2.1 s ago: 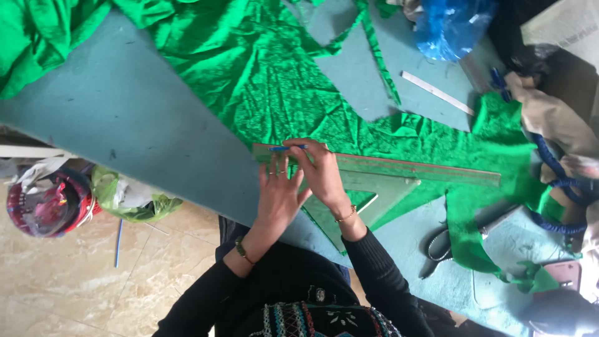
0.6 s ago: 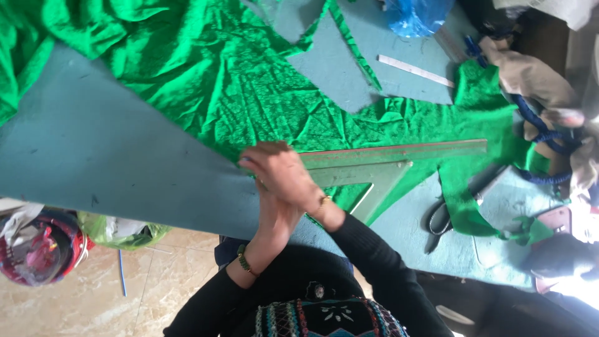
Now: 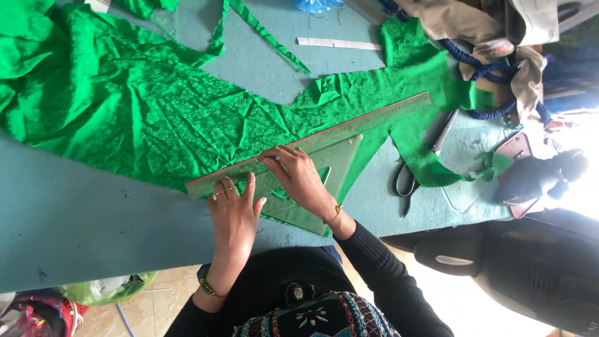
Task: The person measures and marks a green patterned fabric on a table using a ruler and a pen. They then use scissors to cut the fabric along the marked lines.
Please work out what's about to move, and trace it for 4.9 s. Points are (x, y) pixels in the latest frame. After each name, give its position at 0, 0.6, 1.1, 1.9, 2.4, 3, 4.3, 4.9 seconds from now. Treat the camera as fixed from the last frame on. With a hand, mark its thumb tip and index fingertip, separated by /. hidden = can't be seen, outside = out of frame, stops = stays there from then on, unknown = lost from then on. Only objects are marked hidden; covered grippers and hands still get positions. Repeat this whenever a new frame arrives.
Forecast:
blue pen: (276, 158) (210, 173) (194, 176) (270, 146) (292, 138) (331, 126) (400, 99) (423, 89)
left hand: (264, 199)/(249, 176) (262, 200)/(245, 178) (264, 197)/(242, 173) (270, 198)/(251, 178) (301, 180)/(288, 155) (328, 170)/(315, 146) (385, 144)/(372, 125) (416, 136)/(402, 118)
right hand: (262, 161)/(258, 156) (209, 175)/(203, 170) (195, 179)/(188, 175) (264, 147)/(262, 146) (290, 137)/(286, 137) (331, 124)/(327, 123) (397, 97)/(395, 98) (422, 85)/(419, 86)

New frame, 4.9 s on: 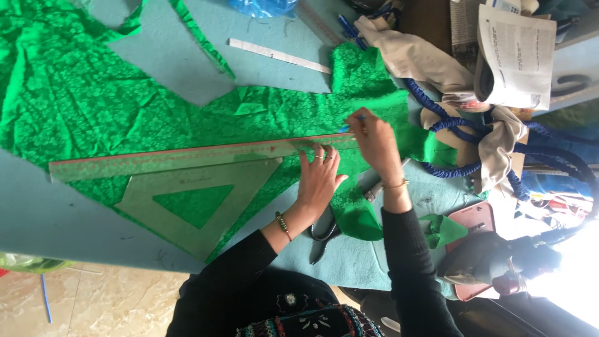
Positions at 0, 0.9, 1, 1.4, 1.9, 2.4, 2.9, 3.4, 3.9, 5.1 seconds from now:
blue pen: (353, 124) (379, 123) (389, 122) (391, 122) (333, 129) (330, 126) (359, 125) (349, 164) (385, 161) (361, 198)
left hand: (345, 176)/(332, 152) (365, 180)/(355, 147) (370, 179)/(359, 147) (372, 180)/(362, 146) (369, 183)/(365, 152) (348, 184)/(336, 152) (345, 181)/(336, 152) (336, 142)/(341, 147) (340, 138)/(351, 149) (325, 158)/(336, 151)
right hand: (350, 119)/(350, 121) (378, 117)/(375, 120) (390, 116)/(387, 119) (392, 114)/(387, 120) (320, 130)/(323, 128) (321, 124)/(326, 124) (353, 120)/(358, 122) (351, 166)/(346, 162) (385, 160)/(379, 156) (367, 197)/(355, 189)

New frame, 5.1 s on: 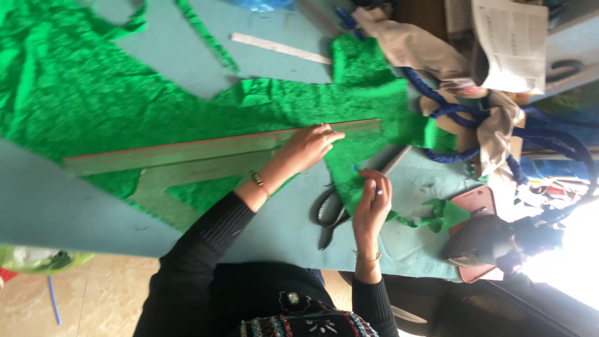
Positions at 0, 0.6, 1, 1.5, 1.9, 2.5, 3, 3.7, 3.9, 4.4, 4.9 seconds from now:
clear triangular set square: (198, 190) (198, 190) (198, 190) (213, 188) (212, 187) (228, 198) (388, 213) (400, 221) (400, 216) stops
blue pen: (368, 180) (290, 172) (240, 166) (227, 218) (230, 215) (231, 212) (383, 212) (406, 227) (251, 193) (167, 190) (71, 186)
left hand: (330, 146)/(341, 138) (126, 164)/(138, 161) (152, 156)/(169, 157) (146, 165)/(164, 157) (137, 165)/(158, 156) (134, 163)/(152, 155) (129, 165)/(162, 155) (128, 162)/(164, 152) (129, 163)/(167, 154) (134, 157)/(174, 154) (133, 156)/(173, 152)
right hand: (374, 179)/(361, 172) (187, 195)/(176, 193) (198, 190)/(193, 167) (171, 232)/(181, 210) (172, 230)/(182, 203) (166, 227)/(180, 204) (324, 214)/(343, 192) (363, 206)/(368, 192) (246, 200)/(251, 182) (74, 208)/(69, 200) (76, 201)/(69, 195)

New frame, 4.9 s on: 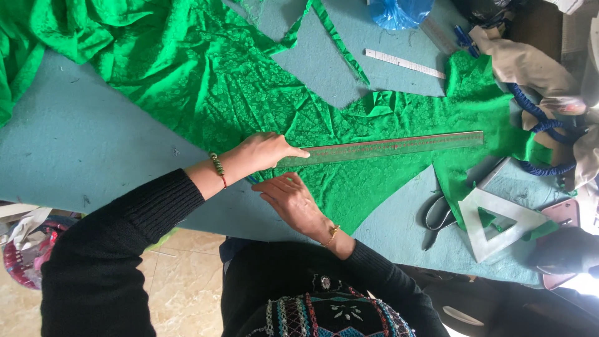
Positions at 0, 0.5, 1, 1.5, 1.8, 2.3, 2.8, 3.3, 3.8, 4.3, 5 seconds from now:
blue pen: (255, 182) (298, 175) (367, 171) (347, 176) (390, 168) (389, 179) (428, 167) (450, 169) (484, 159) (448, 183) (484, 196)
left hand: (272, 156)/(308, 154) (273, 154)/(306, 154) (284, 150)/(298, 160) (367, 142)/(370, 154) (364, 143)/(378, 155) (390, 143)/(393, 153) (395, 141)/(397, 153) (418, 142)/(427, 149) (413, 141)/(428, 147) (414, 152)/(437, 141) (242, 184)/(225, 171)
right hand: (259, 194)/(253, 189) (299, 189)/(292, 183) (368, 175)/(362, 172) (349, 184)/(344, 181) (394, 171)/(389, 169) (381, 179)/(381, 175) (430, 164)/(424, 161) (451, 166)/(443, 165) (489, 158)/(481, 155) (448, 183)/(441, 179) (482, 191)/(480, 184)

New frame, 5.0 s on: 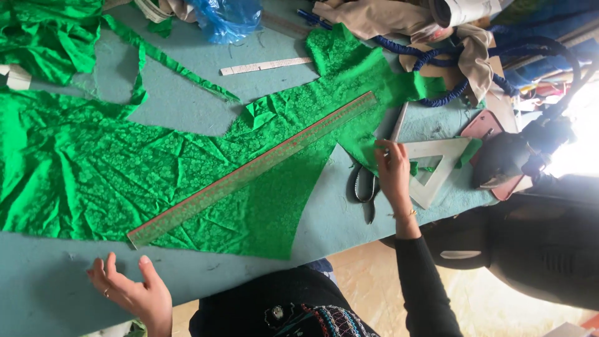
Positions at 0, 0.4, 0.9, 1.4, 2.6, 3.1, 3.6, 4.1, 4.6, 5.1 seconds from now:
long clear ruler with red edge: (257, 166) (257, 166) (257, 166) (257, 166) (263, 164) (287, 150) (292, 143) (293, 143) (295, 143) (292, 149)
blue pen: (384, 154) (445, 106) (450, 102) (455, 98) (383, 88) hidden hidden hidden hidden hidden
left hand: (140, 259)/(112, 257) (144, 261)/(118, 262) (149, 258)/(128, 260) (146, 256)/(125, 253) (145, 247)/(137, 244) (182, 221)/(171, 222) (184, 218)/(175, 218) (184, 220)/(175, 216) (188, 217)/(181, 215) (184, 228)/(170, 226)
right hand: (380, 151)/(376, 145) (439, 103)/(442, 97) (442, 90)/(447, 84) (440, 96)/(443, 108) (372, 91)/(377, 90) (394, 81)/(403, 80) (405, 81)/(401, 81) (401, 82)/(402, 79) (400, 83)/(403, 80) (402, 81)/(406, 77)

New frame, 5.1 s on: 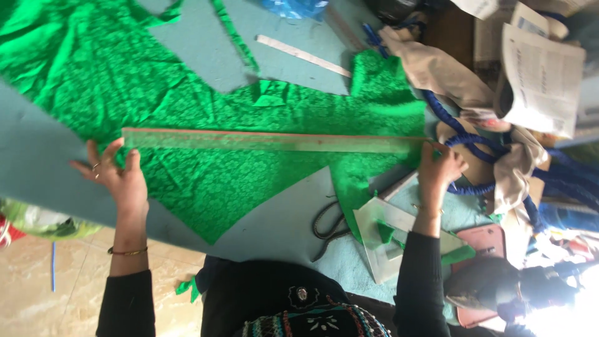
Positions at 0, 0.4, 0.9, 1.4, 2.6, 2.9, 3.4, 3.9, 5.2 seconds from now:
long clear ruler with red edge: (279, 142) (268, 163) (262, 163) (259, 161) stops
blue pen: hidden (427, 172) (415, 174) (414, 174) (412, 169) stops
left hand: (133, 151)/(122, 142) (111, 174)/(101, 167) (111, 169)/(102, 165) (120, 165)/(104, 163) (120, 164)/(105, 163) (118, 165)/(101, 166) (123, 169)/(101, 167) (123, 168)/(100, 164) (126, 165)/(110, 161)
right hand: (428, 144)/(434, 144) (417, 165)/(421, 166) (405, 166)/(411, 166) (402, 165)/(409, 165) stops

